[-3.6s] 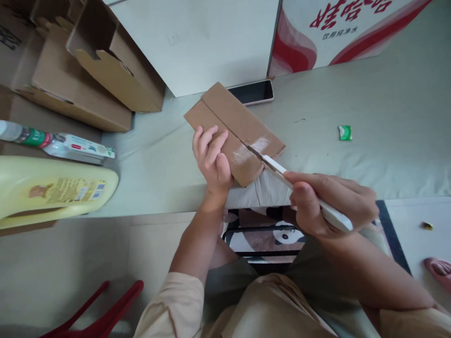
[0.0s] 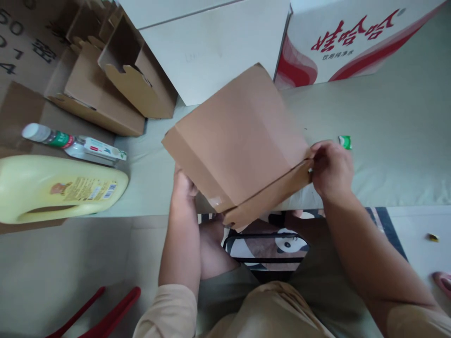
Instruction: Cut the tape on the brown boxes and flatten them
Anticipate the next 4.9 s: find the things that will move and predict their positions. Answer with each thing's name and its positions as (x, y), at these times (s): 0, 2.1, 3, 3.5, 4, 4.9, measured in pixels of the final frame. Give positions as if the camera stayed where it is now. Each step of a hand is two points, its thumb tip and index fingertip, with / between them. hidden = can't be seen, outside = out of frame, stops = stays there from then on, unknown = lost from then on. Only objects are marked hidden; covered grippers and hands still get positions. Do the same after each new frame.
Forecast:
small taped brown cardboard box: (238, 146) hidden hidden hidden (450, 16) (450, 16)
small taped brown cardboard box: (140, 72) (140, 72) (140, 72) (145, 101) (234, 156) (254, 148)

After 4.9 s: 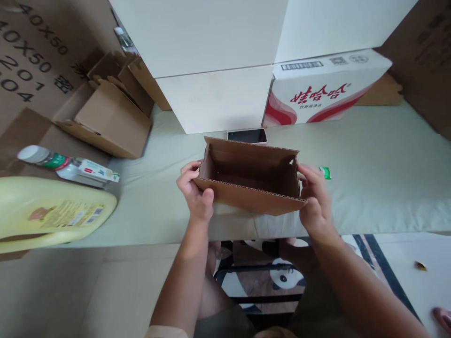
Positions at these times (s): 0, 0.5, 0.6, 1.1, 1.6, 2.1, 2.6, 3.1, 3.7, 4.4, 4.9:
small taped brown cardboard box: (250, 178) (254, 179) (255, 179) (257, 177) (258, 183) (256, 177) (256, 178) (256, 178) (258, 182) (257, 183) (237, 166)
left hand: (210, 192)/(196, 176) (215, 190)/(206, 173) (215, 189)/(204, 176) (223, 185)/(213, 182) (207, 193)/(213, 203) (214, 190)/(214, 205) (215, 185)/(213, 200) (226, 181)/(212, 158) (223, 181)/(229, 170) (220, 180)/(227, 172) (190, 171)/(195, 161)
right hand: (309, 202)/(298, 169) (283, 212)/(293, 192) (289, 210)/(297, 191) (283, 206)/(306, 177) (326, 204)/(304, 186) (283, 186)/(286, 154) (281, 177)/(273, 175) (289, 186)/(310, 146) (296, 188)/(283, 175) (298, 186)/(282, 177) (276, 199)/(256, 173)

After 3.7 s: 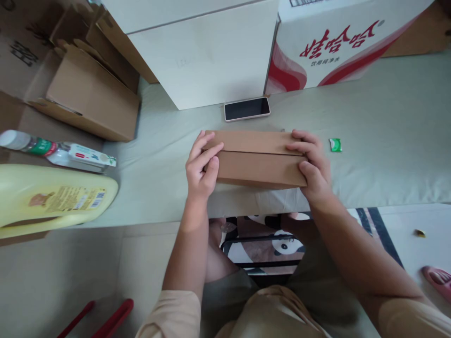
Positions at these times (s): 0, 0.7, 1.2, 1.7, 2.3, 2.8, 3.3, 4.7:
white utility knife: hidden hidden (286, 141) (286, 141) (286, 141) (286, 141) (286, 141) (300, 167)
small taped brown cardboard box: (256, 159) (255, 159) (233, 142) (230, 143) (255, 164) (252, 169) (251, 168) (261, 170)
left hand: (217, 159)/(224, 146) (214, 158)/(222, 149) (182, 150)/(187, 139) (190, 150)/(211, 146) (221, 148)/(214, 143) (229, 161)/(234, 144) (227, 158)/(236, 145) (235, 162)/(241, 145)
right hand: (298, 163)/(285, 150) (301, 161)/(283, 151) (276, 176)/(255, 149) (268, 173)/(268, 138) (272, 183)/(261, 153) (266, 187)/(254, 159) (269, 183)/(256, 160) (279, 167)/(281, 159)

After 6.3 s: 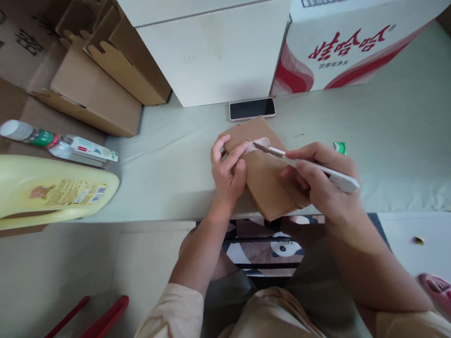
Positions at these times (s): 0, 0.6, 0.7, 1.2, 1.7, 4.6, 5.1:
white utility knife: (307, 166) (365, 163) (356, 142) (298, 153) stops
small taped brown cardboard box: (267, 169) (266, 168) (262, 167) (237, 158) (252, 143) (267, 140) (437, 143)
left hand: (239, 160)/(246, 144) (236, 161)/(243, 144) (230, 161)/(237, 144) (198, 147)/(199, 142) (204, 151)/(203, 146) (214, 160)/(216, 146) (211, 150)/(210, 145)
right hand: (291, 161)/(281, 161) (355, 154)/(346, 153) (346, 146)/(342, 138) (283, 163)/(280, 164) (286, 190)/(291, 142) (307, 146)/(290, 150) outside/(432, 192)

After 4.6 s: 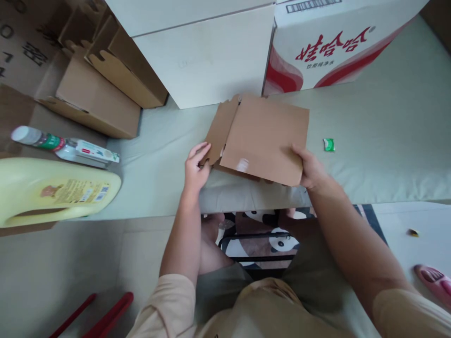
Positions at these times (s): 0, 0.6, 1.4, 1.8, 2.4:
small taped brown cardboard box: (257, 139) (409, 137) hidden hidden hidden
left hand: (209, 159)/(210, 146) (204, 150)/(204, 145) (222, 160)/(225, 161) (200, 166)/(207, 167) (178, 168)/(183, 172)
right hand: (293, 143)/(280, 147) (435, 184)/(406, 182) (347, 119)/(359, 117) (222, 120)/(215, 113) (86, 119)/(97, 109)

